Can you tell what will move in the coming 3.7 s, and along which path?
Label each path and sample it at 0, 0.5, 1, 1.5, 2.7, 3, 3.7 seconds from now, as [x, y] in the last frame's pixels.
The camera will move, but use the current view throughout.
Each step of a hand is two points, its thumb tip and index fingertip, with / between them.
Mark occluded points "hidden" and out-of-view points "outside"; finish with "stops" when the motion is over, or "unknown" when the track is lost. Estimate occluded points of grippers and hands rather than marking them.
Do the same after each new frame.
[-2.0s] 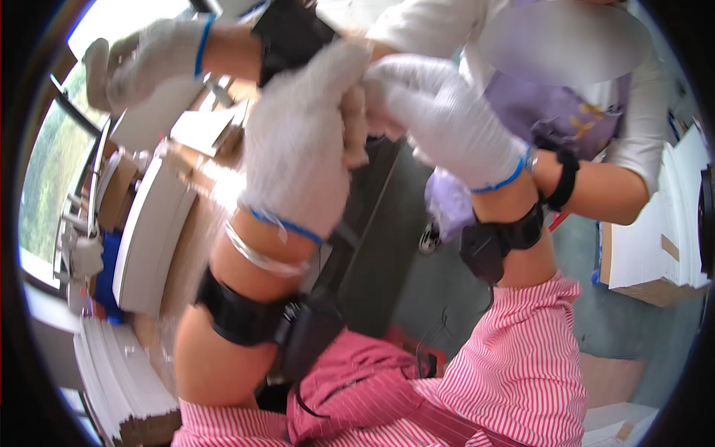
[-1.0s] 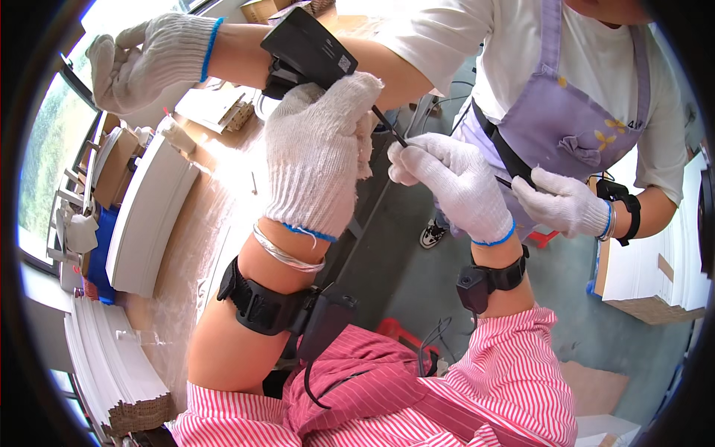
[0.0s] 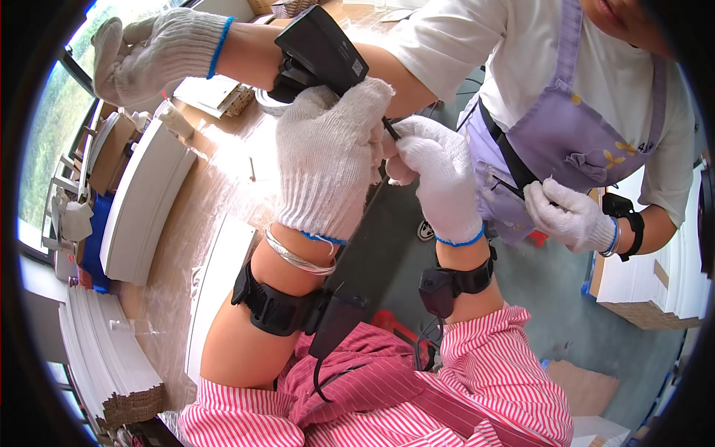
left hand: [382, 87]/[371, 105] [378, 88]/[366, 111] [375, 93]/[365, 131] [378, 110]/[368, 155] [412, 147]/[423, 153] [401, 147]/[403, 147] [408, 149]/[400, 137]
right hand: [402, 144]/[382, 151] [401, 146]/[378, 154] [397, 152]/[379, 164] [396, 161]/[378, 173] [413, 176]/[398, 183] [416, 172]/[399, 188] [411, 165]/[399, 164]

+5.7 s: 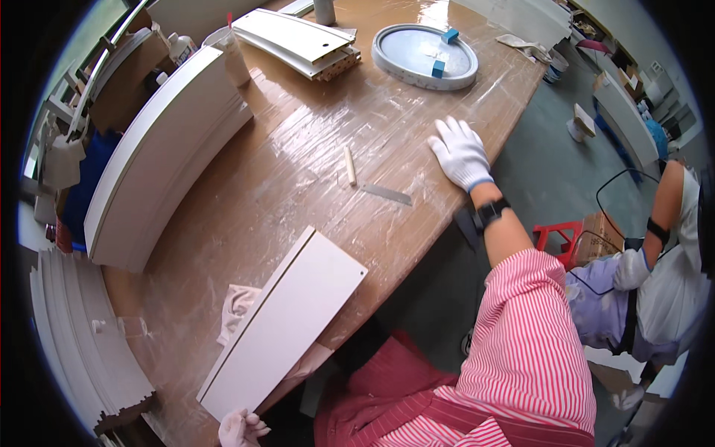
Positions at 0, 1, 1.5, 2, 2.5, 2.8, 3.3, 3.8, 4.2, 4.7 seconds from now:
white grooved wooden panel: [284, 321] [268, 352] [281, 326] [268, 341] [286, 324] [300, 319] [277, 335] [263, 348] stops
thin metal scraper blade: [387, 194] [377, 207] [433, 204] [419, 177] [404, 150] [360, 210] [286, 315] [337, 201] [355, 184] [318, 220]
small pale wooden stick: [350, 165] [350, 165] [350, 165] [350, 165] [350, 165] [352, 119] [342, 98] stops
left hand: [238, 413]/[245, 409] [217, 415]/[212, 399] [217, 395]/[210, 377] [217, 396]/[209, 378] [218, 407]/[213, 389] [220, 409]/[217, 395] [223, 410]/[212, 389] stops
right hand: [432, 140]/[444, 121] [359, 228]/[367, 222] [427, 218]/[434, 214] [283, 326]/[275, 311] [391, 164]/[406, 160] [353, 130]/[369, 122] [288, 319]/[285, 319] [330, 220]/[330, 210] [340, 203]/[340, 194] [304, 248]/[303, 244]

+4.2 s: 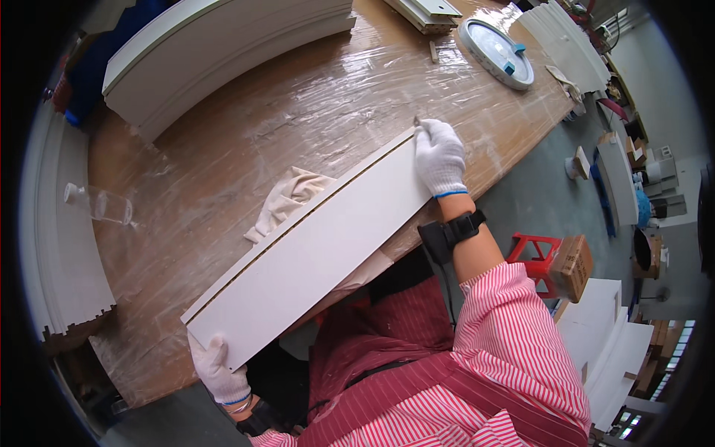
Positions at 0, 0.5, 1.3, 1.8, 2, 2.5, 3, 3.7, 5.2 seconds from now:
white grooved wooden panel: [313, 248] [312, 250] [299, 262] [284, 285] [278, 290] stops
thin metal scraper blade: [418, 123] [375, 142] [394, 141] hidden hidden hidden hidden [236, 303] hidden
left hand: [219, 339]/[198, 309] [218, 340]/[197, 310] [226, 337]/[197, 302] [194, 332]/[198, 298] [182, 335]/[202, 291] [180, 334]/[205, 285] [182, 332]/[202, 287] [176, 336]/[198, 288] [211, 345]/[189, 309]
right hand: [419, 128]/[420, 122] [379, 155]/[378, 151] [389, 150]/[389, 145] [281, 220]/[273, 210] [282, 223]/[283, 217] [227, 283]/[221, 274] [238, 338]/[222, 333] [250, 310]/[240, 302] [300, 244]/[305, 240]

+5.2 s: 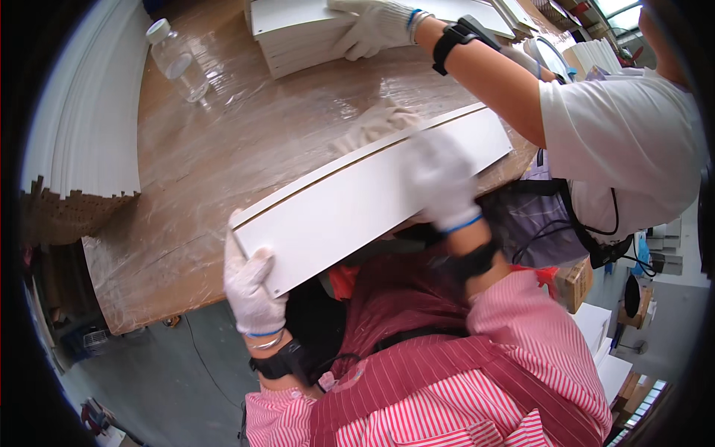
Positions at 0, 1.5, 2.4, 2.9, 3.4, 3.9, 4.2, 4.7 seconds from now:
white grooved wooden panel: [369, 199] [367, 181] [438, 166] [405, 159] [389, 171] [385, 169] [386, 173] [399, 173]
thin metal scraper blade: hidden [521, 134] [526, 166] [481, 143] [428, 122] [468, 106] [485, 99] [459, 105]
left hand: [268, 250]/[243, 209] [238, 259]/[200, 225] [329, 267]/[315, 233] [274, 221]/[279, 218] [269, 231]/[271, 229] [266, 235]/[264, 231] [270, 235]/[270, 225] [262, 228]/[290, 202]
right hand: [408, 153]/[412, 153] [522, 137]/[522, 139] [524, 172]/[519, 174] [403, 190]/[400, 187] [450, 136]/[443, 123] [493, 104]/[494, 104] [490, 101]/[492, 101] [445, 114]/[449, 117]

